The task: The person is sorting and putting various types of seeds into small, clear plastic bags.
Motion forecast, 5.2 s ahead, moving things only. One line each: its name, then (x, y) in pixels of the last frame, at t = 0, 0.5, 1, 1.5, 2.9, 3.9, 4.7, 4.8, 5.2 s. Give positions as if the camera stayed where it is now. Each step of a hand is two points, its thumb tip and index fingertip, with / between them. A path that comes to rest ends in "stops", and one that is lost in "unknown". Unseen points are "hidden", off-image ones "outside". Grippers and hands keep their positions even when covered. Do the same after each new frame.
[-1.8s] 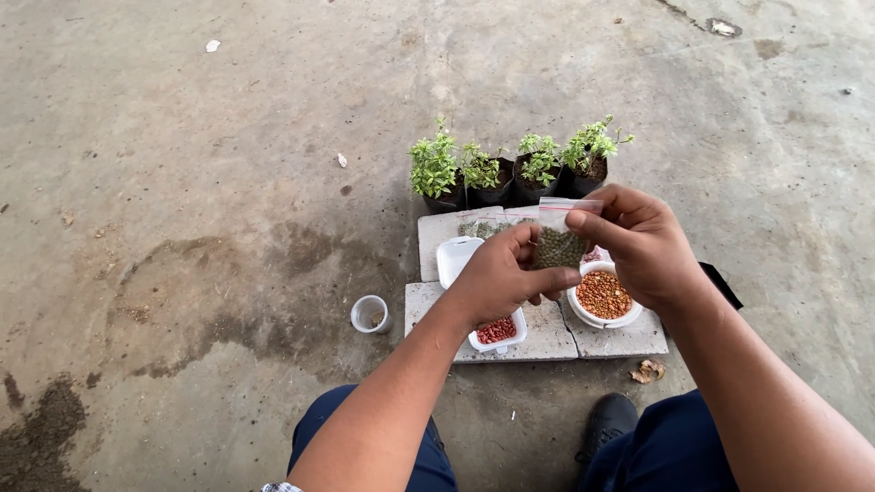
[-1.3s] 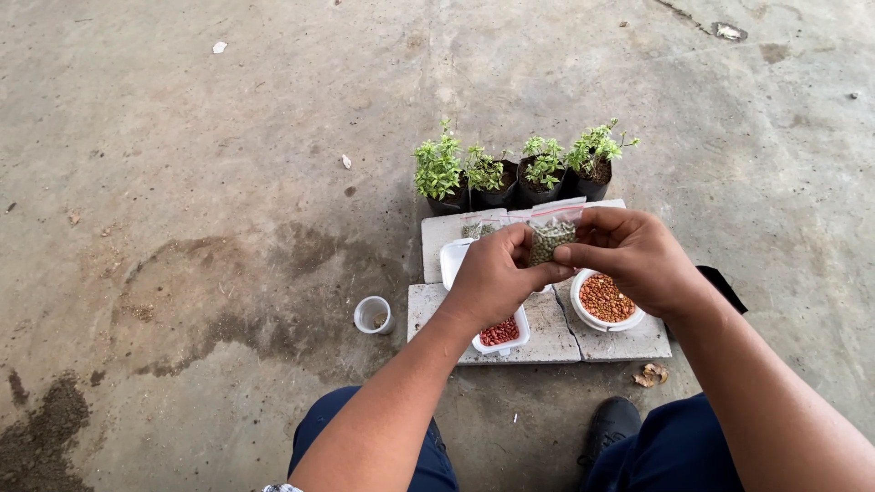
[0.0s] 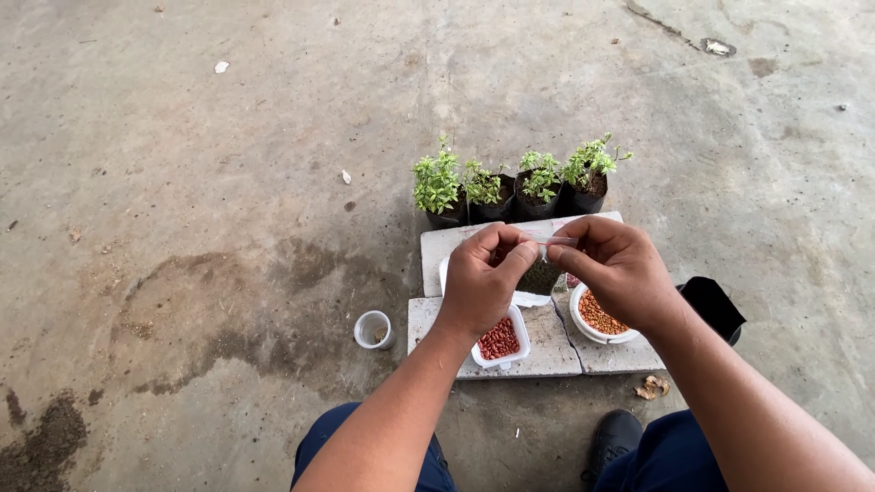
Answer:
small zip bag of green seeds: (539, 269) (545, 273) (534, 268) (540, 282) (541, 282) (534, 282) (540, 245) (548, 245) (547, 253)
left hand: (531, 245)/(535, 246) (540, 243)/(543, 252) (533, 238)/(529, 242) (547, 251)/(542, 257) (541, 247)/(545, 261) (533, 247)/(534, 248) (562, 272)/(541, 249) (567, 275)/(542, 249) (562, 292)/(549, 272)
right hand: (550, 251)/(547, 242) (548, 254)/(546, 246) (554, 245)/(562, 239) (546, 260)/(550, 253) (557, 253)/(558, 248) (546, 255)/(549, 253) (552, 248)/(550, 223) (554, 241)/(552, 238) (566, 231)/(555, 238)

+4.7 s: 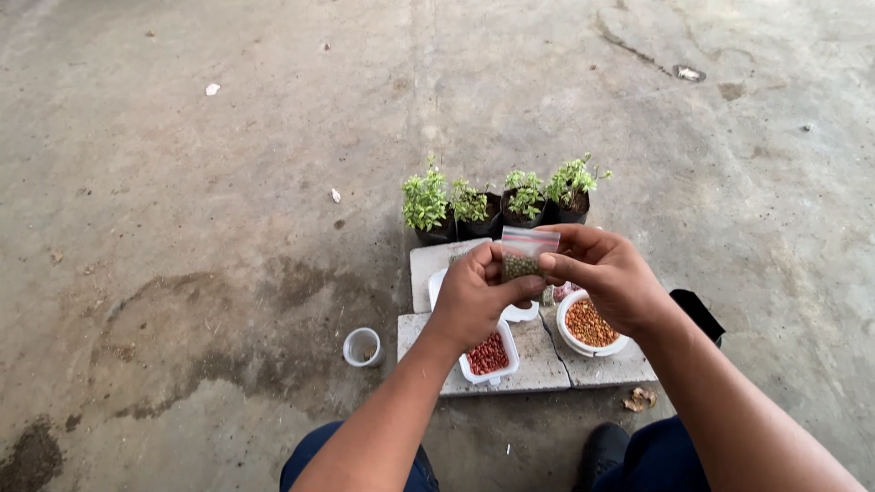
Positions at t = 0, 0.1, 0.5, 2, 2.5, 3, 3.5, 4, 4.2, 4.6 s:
small zip bag of green seeds: (526, 257) (534, 257) (533, 265) (537, 259) (524, 234) (494, 260) (520, 254) stops
left hand: (547, 282)/(527, 261) (552, 285)/(528, 261) (548, 302)/(536, 283) (542, 287)/(532, 274) (418, 260)/(416, 239) (404, 258)/(400, 246) (415, 256)/(411, 244) (441, 271)/(440, 258) (444, 272)/(442, 257) (449, 268)/(446, 257)
right hand: (538, 259)/(536, 236) (539, 253)/(538, 250) (550, 243)/(540, 250) (534, 264)/(535, 254) (526, 232)/(526, 228) (482, 251)/(485, 254) (533, 231)/(534, 237) (582, 247)/(585, 252) (564, 247)/(581, 258) (562, 248)/(569, 249)

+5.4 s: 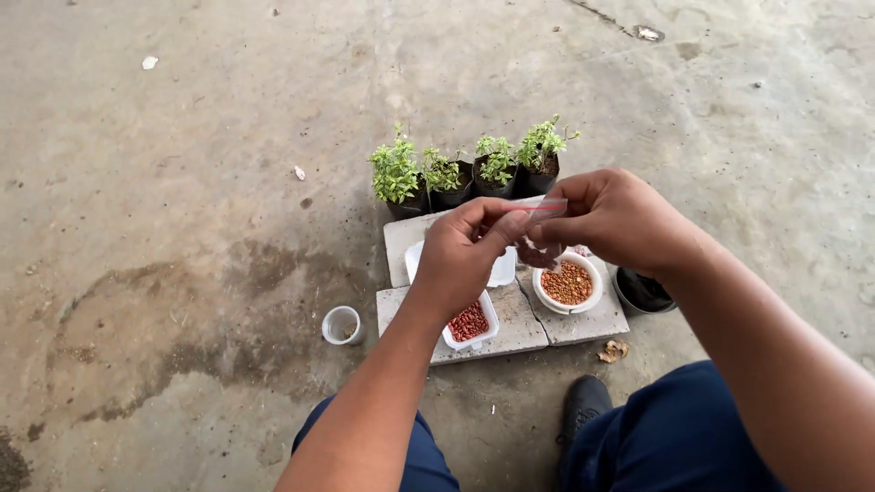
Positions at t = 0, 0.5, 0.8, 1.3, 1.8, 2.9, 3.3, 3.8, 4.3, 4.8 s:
small zip bag of red beans: (540, 235) (514, 270) (520, 264) (514, 256) (513, 262) (510, 286) (519, 267) (514, 272) (510, 298) (500, 295)
left hand: (525, 216)/(526, 207) (509, 249)/(499, 253) (505, 246)/(515, 243) (517, 241)/(504, 248) (520, 252)/(494, 256) (531, 276)/(499, 273) (527, 271)/(496, 277) (521, 249)/(516, 264) (512, 284)/(503, 295) (499, 265)/(493, 276)
right hand: (534, 238)/(533, 228) (521, 245)/(514, 238) (511, 231)/(526, 239) (526, 249)/(521, 223) (529, 243)/(520, 239) (519, 270)/(529, 263) (527, 261)/(536, 254) (521, 258)/(519, 256) (519, 284)/(522, 287) (513, 292)/(513, 292)

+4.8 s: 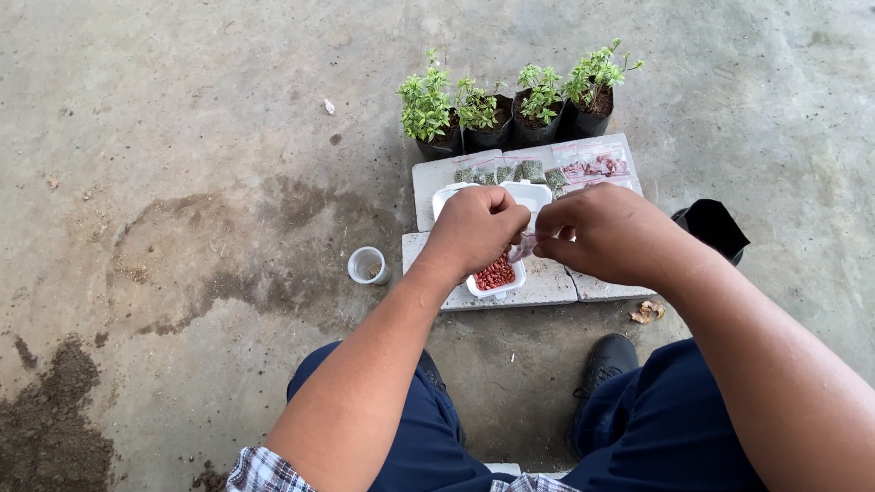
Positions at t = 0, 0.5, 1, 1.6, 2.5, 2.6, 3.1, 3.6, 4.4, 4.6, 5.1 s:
small zip bag of red beans: (524, 246) (542, 241) (544, 251) (512, 226) (473, 195) (476, 195) (449, 213) (430, 226) (442, 273) (447, 276) (456, 281)
small white plastic spoon: hidden hidden hidden hidden hidden hidden hidden hidden (465, 215) (495, 242) (498, 264)
left hand: (526, 213)/(519, 226) (536, 223)/(546, 206) (530, 246)/(552, 237) (492, 249)/(491, 239) (472, 217)/(468, 204) (471, 219)/(473, 224) (501, 204)/(498, 214) (439, 236)/(428, 224) (446, 278)/(442, 266) (447, 280)/(443, 269) (456, 286)/(456, 275)
right hand: (540, 245)/(539, 244) (554, 237)/(555, 235) (560, 248)/(562, 236) (522, 238)/(512, 239) (473, 224)/(485, 203) (485, 219)/(504, 211) (496, 172)/(509, 178) (466, 167)/(471, 171) (479, 220)/(483, 221) (509, 242)/(511, 244) (506, 269)/(510, 271)

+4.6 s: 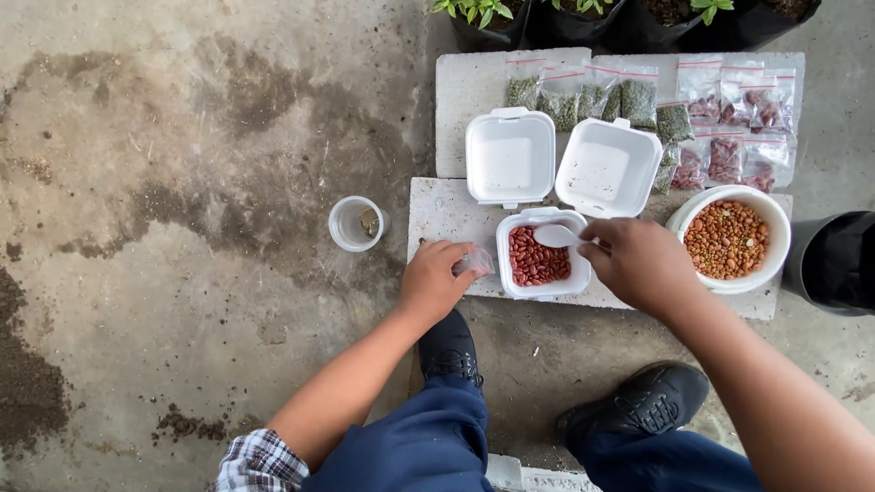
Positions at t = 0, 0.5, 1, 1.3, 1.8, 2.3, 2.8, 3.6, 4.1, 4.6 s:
small white plastic spoon: (562, 238) (553, 255) (547, 257) (544, 259) (527, 261) (517, 258) (503, 254) (579, 251) (567, 255) (548, 262)
left hand: (475, 269)/(470, 249) (484, 272)/(486, 255) (492, 272)/(485, 266) (488, 268)/(482, 268) (485, 272)/(475, 272) (485, 266)/(476, 270) (484, 265)/(482, 255) (477, 264)/(473, 241) (481, 252)/(469, 235) (492, 264)/(487, 238)
right hand: (588, 248)/(586, 244) (565, 270)/(566, 266) (567, 272)/(564, 270) (566, 270)/(562, 268) (552, 264)/(545, 265) (538, 262)/(535, 265) (515, 261)/(517, 261) (598, 262)/(603, 264) (577, 267)/(584, 263) (559, 273)/(555, 272)

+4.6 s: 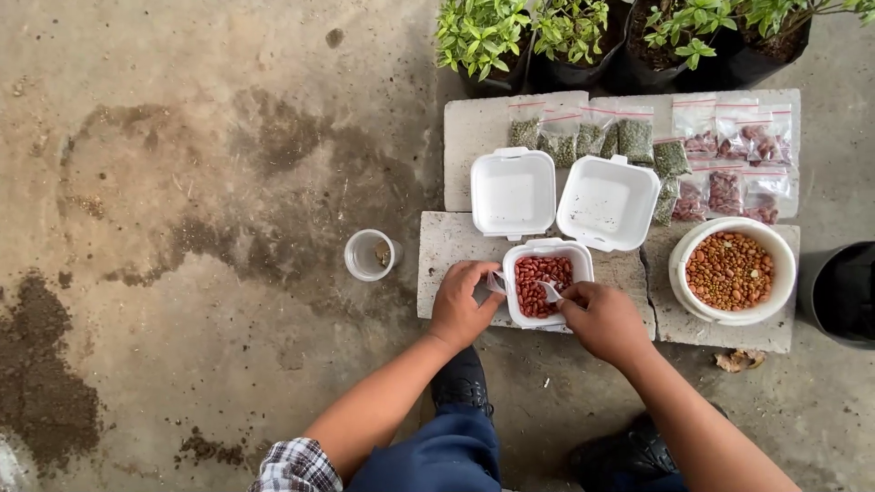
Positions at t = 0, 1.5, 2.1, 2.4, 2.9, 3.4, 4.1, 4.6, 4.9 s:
small zip bag of red beans: (491, 283) (491, 286) (491, 285) (492, 285) (489, 281) (476, 279) (498, 303) hidden hidden
small white plastic spoon: (551, 292) (526, 284) (512, 282) (510, 283) (506, 282) (554, 285) (599, 402) outside outside
left hand: (499, 294)/(493, 269) (493, 290)/(496, 271) (494, 289)/(495, 273) (499, 297)/(495, 271) (498, 291)/(489, 265) (484, 282)/(474, 272) (507, 296)/(488, 294) unknown
right hand: (562, 303)/(560, 302) (545, 294)/(540, 294) (524, 290)/(527, 288) (524, 297)/(530, 290) (523, 304)/(526, 296) (567, 303)/(571, 298) (501, 337)/(509, 290) unknown

